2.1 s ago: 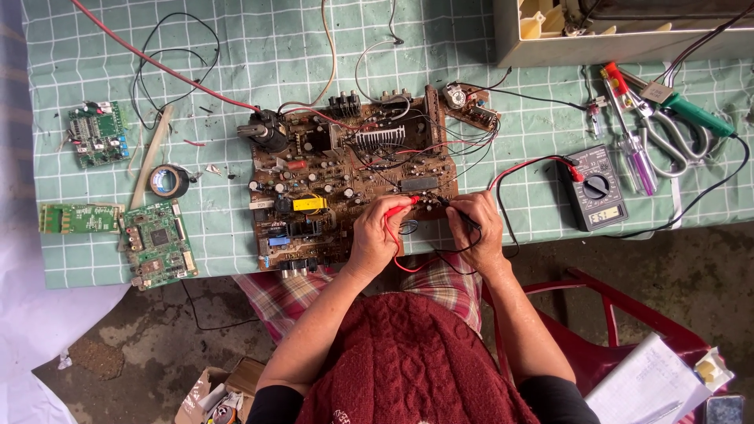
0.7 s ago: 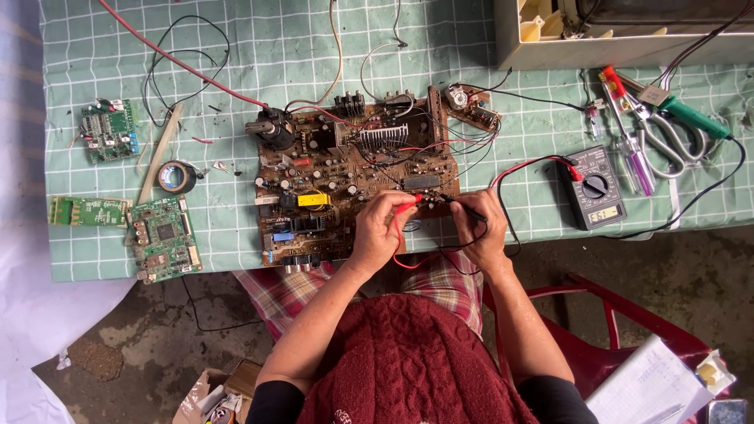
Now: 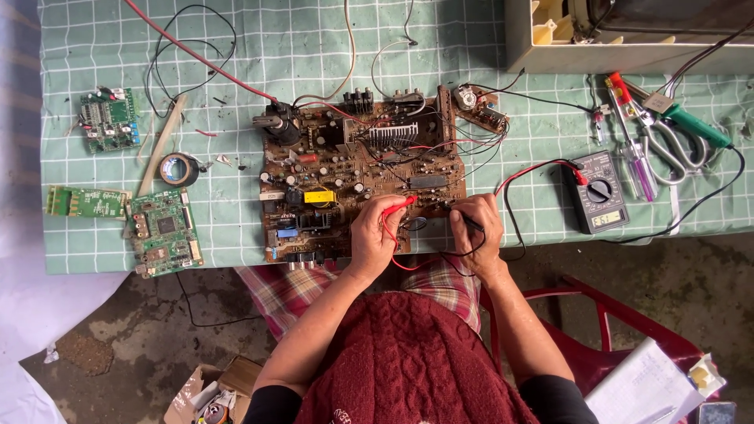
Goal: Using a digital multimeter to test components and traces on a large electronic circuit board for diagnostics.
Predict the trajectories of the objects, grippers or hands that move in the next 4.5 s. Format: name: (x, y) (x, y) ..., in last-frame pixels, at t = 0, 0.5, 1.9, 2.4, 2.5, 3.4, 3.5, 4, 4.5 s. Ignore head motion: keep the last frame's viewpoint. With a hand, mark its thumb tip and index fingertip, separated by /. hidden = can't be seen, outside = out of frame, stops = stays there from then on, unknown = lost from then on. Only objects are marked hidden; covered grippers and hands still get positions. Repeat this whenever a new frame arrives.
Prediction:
black multimeter probe: (464, 216) (458, 213) (458, 208) (462, 210) (462, 209) (461, 214) (460, 211) (474, 216) (476, 196)
right hand: (453, 213)/(453, 209) (447, 207)/(449, 210) (444, 198)/(451, 208) (449, 200)/(452, 207) (450, 198)/(452, 205) (445, 205)/(448, 205) (447, 204)/(448, 204) (457, 206)/(460, 203) (469, 189)/(470, 187)

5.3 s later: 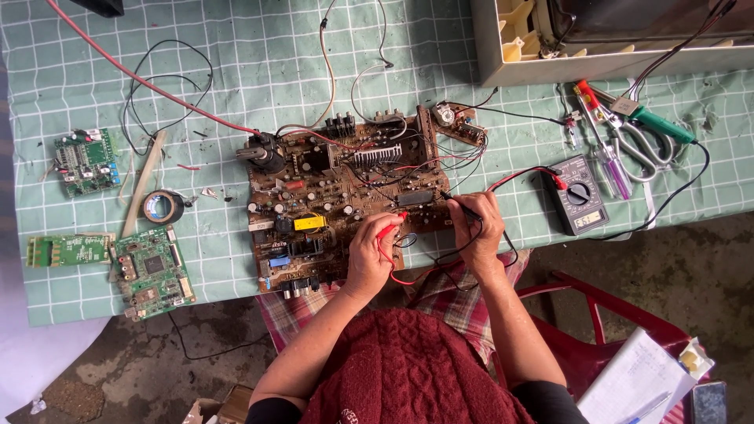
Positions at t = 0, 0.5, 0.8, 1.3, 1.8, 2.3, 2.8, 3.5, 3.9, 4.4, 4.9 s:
right hand: (448, 200)/(455, 200) (447, 202)/(452, 200) (453, 198)/(456, 197) (450, 201)/(454, 199) (455, 199)/(458, 196) (470, 204)/(469, 201) (448, 198)/(451, 198) (446, 200)/(448, 199) stops

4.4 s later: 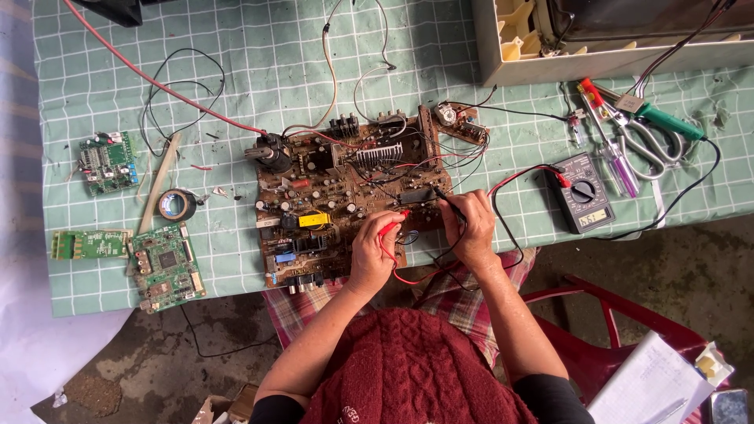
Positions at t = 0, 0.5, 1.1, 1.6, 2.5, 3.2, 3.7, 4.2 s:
red multimeter probe: (391, 225) (392, 225) (391, 226) (390, 227) (376, 222) (375, 219) (379, 220) (377, 206)
black multimeter probe: (452, 206) (455, 205) (467, 216) (460, 223) stops
left hand: (397, 224)/(402, 219) (397, 224)/(402, 219) (396, 225)/(402, 220) (396, 225)/(401, 220) (381, 220)/(385, 215) (383, 217)/(387, 215) (386, 218)/(386, 217) (384, 209)/(384, 202)
right hand: (441, 200)/(447, 200) (442, 197)/(449, 197) (466, 207)/(464, 216) (448, 214)/(452, 221) stops

